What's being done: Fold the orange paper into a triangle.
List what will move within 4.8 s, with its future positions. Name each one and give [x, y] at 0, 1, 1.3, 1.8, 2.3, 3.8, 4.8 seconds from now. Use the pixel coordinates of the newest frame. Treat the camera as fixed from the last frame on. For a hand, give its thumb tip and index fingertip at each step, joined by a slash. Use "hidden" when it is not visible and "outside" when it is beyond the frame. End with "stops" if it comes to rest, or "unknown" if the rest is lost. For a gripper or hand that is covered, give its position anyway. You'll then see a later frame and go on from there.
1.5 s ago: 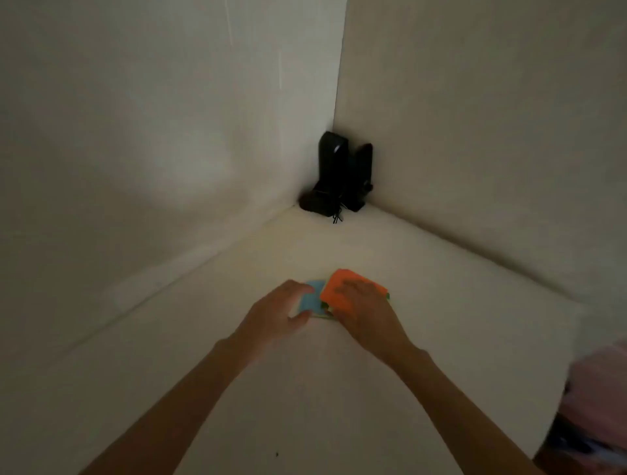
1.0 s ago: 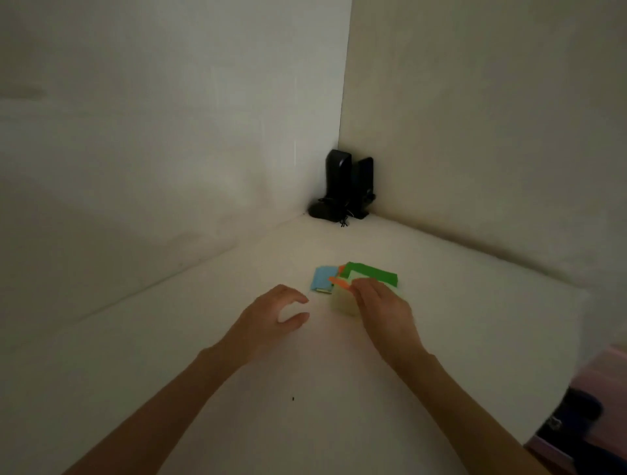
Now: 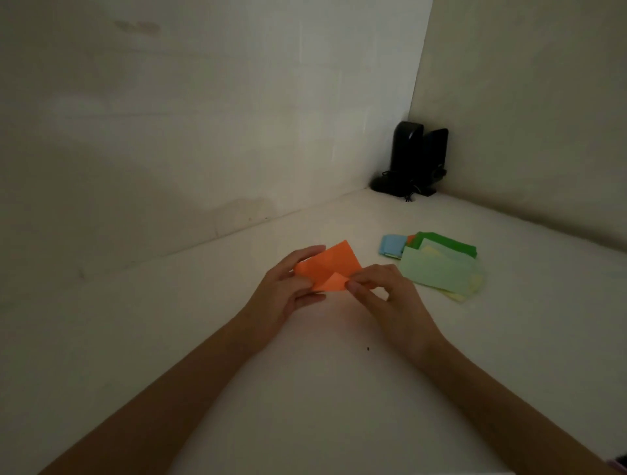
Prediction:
orange paper sheet: [330, 268] [350, 277] [354, 278] [350, 298] [352, 300] [337, 305] [334, 309]
left hand: [316, 284]/[329, 249] [323, 277]/[326, 262] [322, 274]/[324, 265] [323, 292]/[304, 300] [323, 330]/[327, 319] [341, 330]/[339, 324] [308, 341]/[332, 341]
right hand: [346, 283]/[342, 286] [351, 279]/[359, 269] [353, 275]/[360, 269] [354, 296]/[359, 287] [331, 299]/[361, 273] [345, 326]/[345, 324] [343, 333]/[352, 335]

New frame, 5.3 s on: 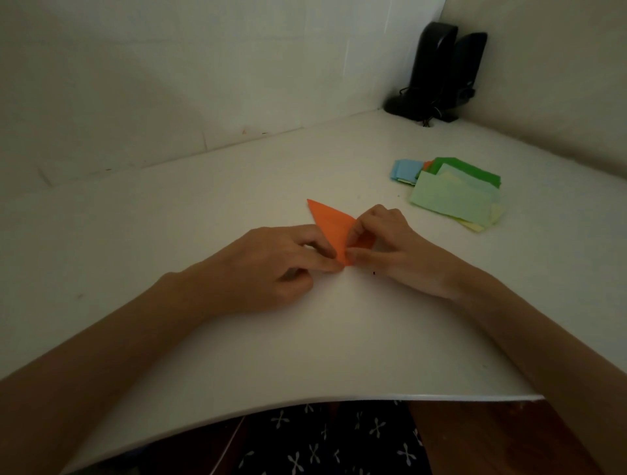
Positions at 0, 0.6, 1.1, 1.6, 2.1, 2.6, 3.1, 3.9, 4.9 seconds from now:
orange paper sheet: [339, 230] [345, 239] [348, 234] [349, 236] [347, 234] [348, 237] [352, 237] [354, 200] [360, 193]
left hand: [303, 267]/[341, 269] [347, 266]/[338, 261] [337, 261]/[323, 261] [329, 259]/[327, 263] [327, 247]/[312, 255] [320, 252]/[309, 259] [320, 251]/[315, 245] [332, 224]/[334, 202] [331, 216]/[341, 212]
right hand: [343, 255]/[345, 245] [346, 262]/[338, 249] [344, 247]/[337, 251] [343, 271]/[328, 254] [323, 242]/[341, 249] [328, 242]/[354, 237] [378, 233]/[360, 232] [386, 193]/[356, 194] [360, 213]/[358, 221]

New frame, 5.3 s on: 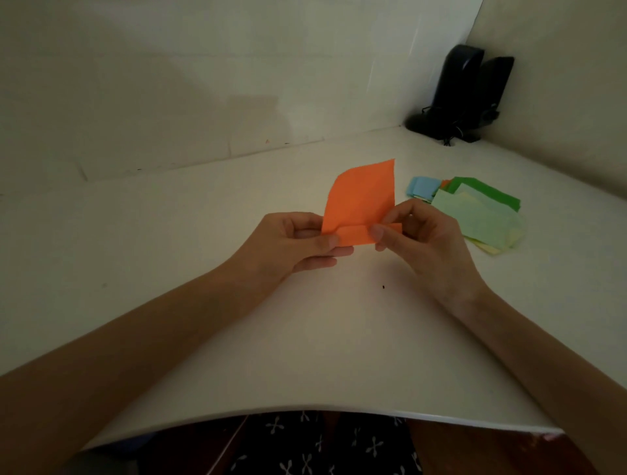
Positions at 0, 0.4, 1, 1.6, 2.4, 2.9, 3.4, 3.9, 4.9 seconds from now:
orange paper sheet: [362, 204] [363, 204] [362, 193] [360, 196] [358, 191] [349, 212] [349, 223] [362, 228] [357, 253]
left hand: [339, 241]/[345, 230] [341, 245]/[350, 228] [340, 216]/[345, 229] [339, 224]/[344, 235] [336, 224]/[341, 237] [323, 248]/[320, 245] [315, 245]/[293, 237] [356, 232]/[353, 250] [342, 269]/[330, 270]
right hand: [372, 228]/[379, 227] [375, 223]/[395, 215] [376, 219]/[368, 237] [375, 217]/[369, 240] [372, 232]/[370, 241] [368, 240]/[369, 231] [365, 271]/[349, 247] [379, 231]/[365, 218] [339, 251]/[368, 235]

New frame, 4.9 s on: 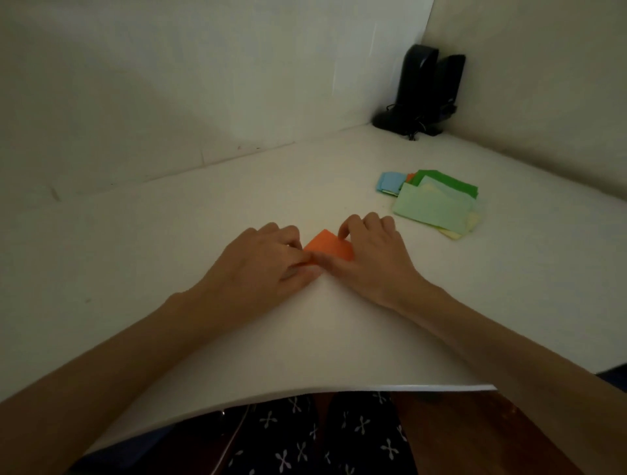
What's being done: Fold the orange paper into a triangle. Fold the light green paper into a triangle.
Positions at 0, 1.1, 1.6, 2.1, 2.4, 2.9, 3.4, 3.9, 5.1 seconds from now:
orange paper sheet: [331, 249] [318, 249] [277, 171] stops
light green paper sheet: [432, 208] [432, 208] [431, 202] [389, 188] [312, 205] [321, 199] [331, 205] [333, 209] [354, 216]
left hand: [317, 265]/[308, 267] [294, 286]/[286, 269] [276, 190]/[261, 188] [280, 176]/[268, 155] [306, 199]/[323, 206] [304, 207]/[326, 197] [328, 222]/[335, 191] [327, 218]/[334, 193] [301, 210]/[306, 190]
right hand: [315, 248]/[341, 231] [297, 234]/[327, 225] [392, 203]/[412, 193] [383, 189]/[379, 188] [311, 230]/[304, 213] [316, 230]/[312, 219] [340, 209]/[344, 228] [336, 212]/[345, 220] [349, 207]/[353, 205]

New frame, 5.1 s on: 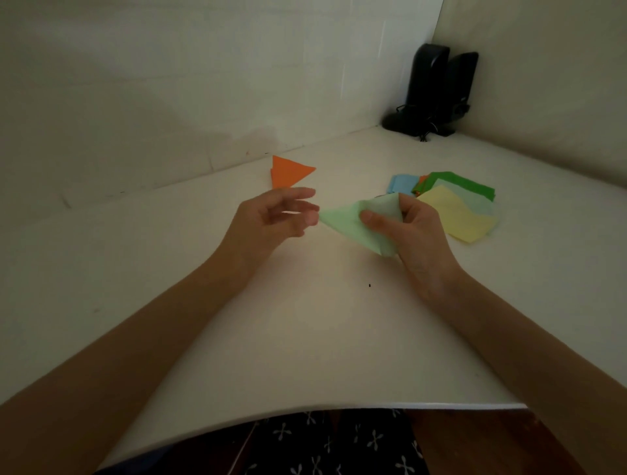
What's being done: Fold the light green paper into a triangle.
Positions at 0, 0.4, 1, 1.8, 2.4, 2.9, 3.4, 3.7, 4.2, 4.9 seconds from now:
light green paper sheet: [366, 222] [365, 220] [354, 239] [365, 195] [379, 186] [348, 195] [346, 192] [337, 215] [322, 222] [327, 239]
left hand: [310, 216]/[315, 195] [314, 225]/[316, 199] [333, 235]/[329, 243] [331, 208]/[335, 219] [299, 210]/[299, 215] [327, 214]/[330, 222] [336, 206]/[334, 198] [325, 218]/[323, 215] [307, 207]/[308, 207] [299, 271]/[317, 264]
right hand: [360, 213]/[365, 210] [359, 211]/[364, 207] [343, 232]/[349, 223] [332, 230]/[334, 246] [381, 202]/[387, 211] [358, 213]/[364, 225] [355, 210]/[355, 223] [348, 222]/[349, 215] [347, 251]/[331, 227] [337, 255]/[337, 255]

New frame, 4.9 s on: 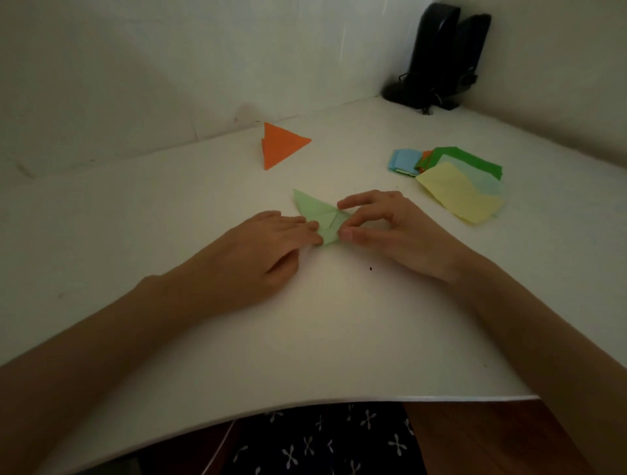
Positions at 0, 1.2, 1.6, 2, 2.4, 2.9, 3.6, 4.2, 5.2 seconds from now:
left hand: [294, 253]/[313, 244] [292, 256]/[329, 245] [297, 258]/[327, 248] [304, 257]/[319, 249] [322, 238]/[314, 241] [306, 230]/[296, 236] [304, 243]/[312, 242] [309, 242]/[304, 254] [292, 216]/[294, 202]
right hand: [336, 235]/[335, 235] [334, 230]/[344, 233] [337, 227]/[344, 222] [335, 245]/[328, 224] [322, 253]/[318, 234] [318, 215]/[336, 225] [321, 215]/[333, 197] [330, 216]/[327, 196] [337, 209]/[324, 202]

